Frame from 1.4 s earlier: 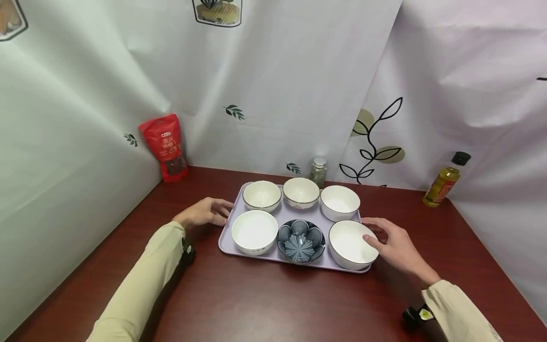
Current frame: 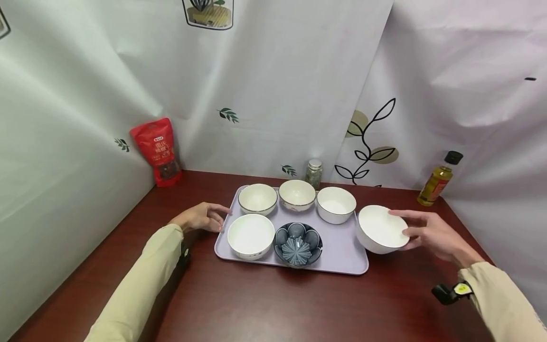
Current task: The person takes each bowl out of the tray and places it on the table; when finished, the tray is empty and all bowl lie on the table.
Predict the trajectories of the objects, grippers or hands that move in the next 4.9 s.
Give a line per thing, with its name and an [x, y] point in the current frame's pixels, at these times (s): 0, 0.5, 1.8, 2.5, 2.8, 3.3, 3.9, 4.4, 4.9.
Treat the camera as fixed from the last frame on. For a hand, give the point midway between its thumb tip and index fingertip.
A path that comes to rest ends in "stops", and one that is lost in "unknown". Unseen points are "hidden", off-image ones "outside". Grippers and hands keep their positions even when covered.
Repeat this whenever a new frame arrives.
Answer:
white bowl with dark rim: [382, 229] [385, 205] [380, 200] stops
white bowl with dark rim: [336, 204] [336, 204] [336, 204] [336, 204] [335, 204] [336, 205] [356, 220] [408, 235] [431, 218]
right hand: [393, 225] [402, 207] [398, 193] [353, 204] [343, 203] [345, 205] [367, 219] [420, 236] [443, 223]

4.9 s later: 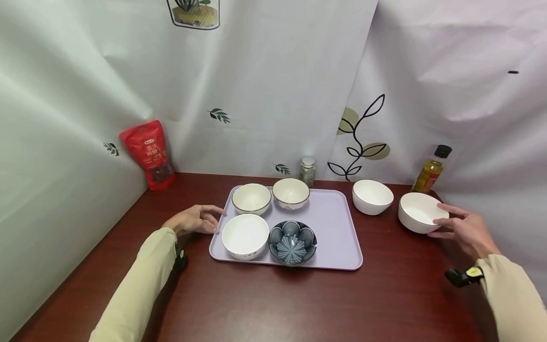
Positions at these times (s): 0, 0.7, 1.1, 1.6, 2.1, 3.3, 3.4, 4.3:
white bowl with dark rim: [422, 212] [413, 203] stops
blue flower-patterned bowl: [292, 242] [292, 242] [292, 242] [292, 242] [292, 242] [306, 239] [314, 237] [387, 229]
right hand: [434, 216] [424, 207] [419, 202] [383, 210] [316, 230] [307, 235] [316, 234] [393, 226]

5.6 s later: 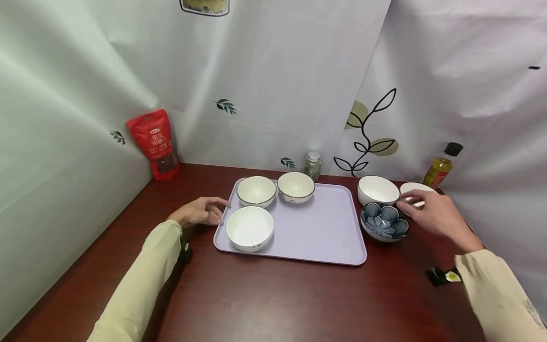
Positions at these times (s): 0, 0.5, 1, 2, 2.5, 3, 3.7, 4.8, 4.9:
cream floral bowl: [296, 187] [296, 187] [297, 187] [305, 187] [337, 188] [393, 202] [446, 226] [434, 233] [433, 232]
right hand: [392, 201] [327, 192] [303, 184] [311, 183] [343, 188] [401, 202] [460, 228] [442, 233] [443, 233]

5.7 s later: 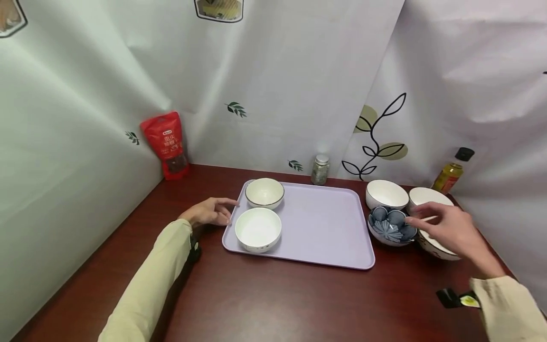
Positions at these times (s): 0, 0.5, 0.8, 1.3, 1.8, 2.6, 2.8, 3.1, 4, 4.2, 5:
white patterned bowl: [258, 230] [258, 230] [258, 230] [258, 230] [257, 229] [267, 225] [269, 227] [277, 226] [364, 249] [381, 261] [404, 270]
right hand: [407, 218] [308, 231] [274, 229] [258, 229] [257, 228] [269, 222] [271, 222] [283, 221] [373, 246] [393, 259] [418, 272]

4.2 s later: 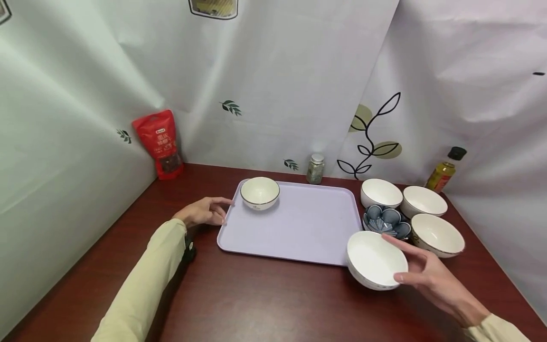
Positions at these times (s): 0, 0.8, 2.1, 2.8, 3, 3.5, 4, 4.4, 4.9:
white patterned bowl: [377, 260] [399, 269] [396, 274] stops
cream floral bowl: [260, 193] [260, 193] [260, 193] [260, 193] [260, 193] [258, 192] [261, 196] [272, 187] [299, 184]
right hand: [388, 258] [412, 270] [407, 241] [300, 184] [278, 186] [257, 190] [260, 194] [270, 187] [298, 183]

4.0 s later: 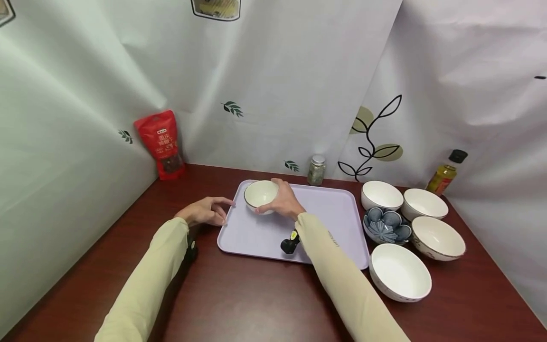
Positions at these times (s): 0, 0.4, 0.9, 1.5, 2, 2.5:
cream floral bowl: [262, 197] [273, 188] [300, 185] [362, 203] [430, 230] hidden
right hand: [261, 195] [271, 188] [299, 184] [361, 200] [434, 229] unknown

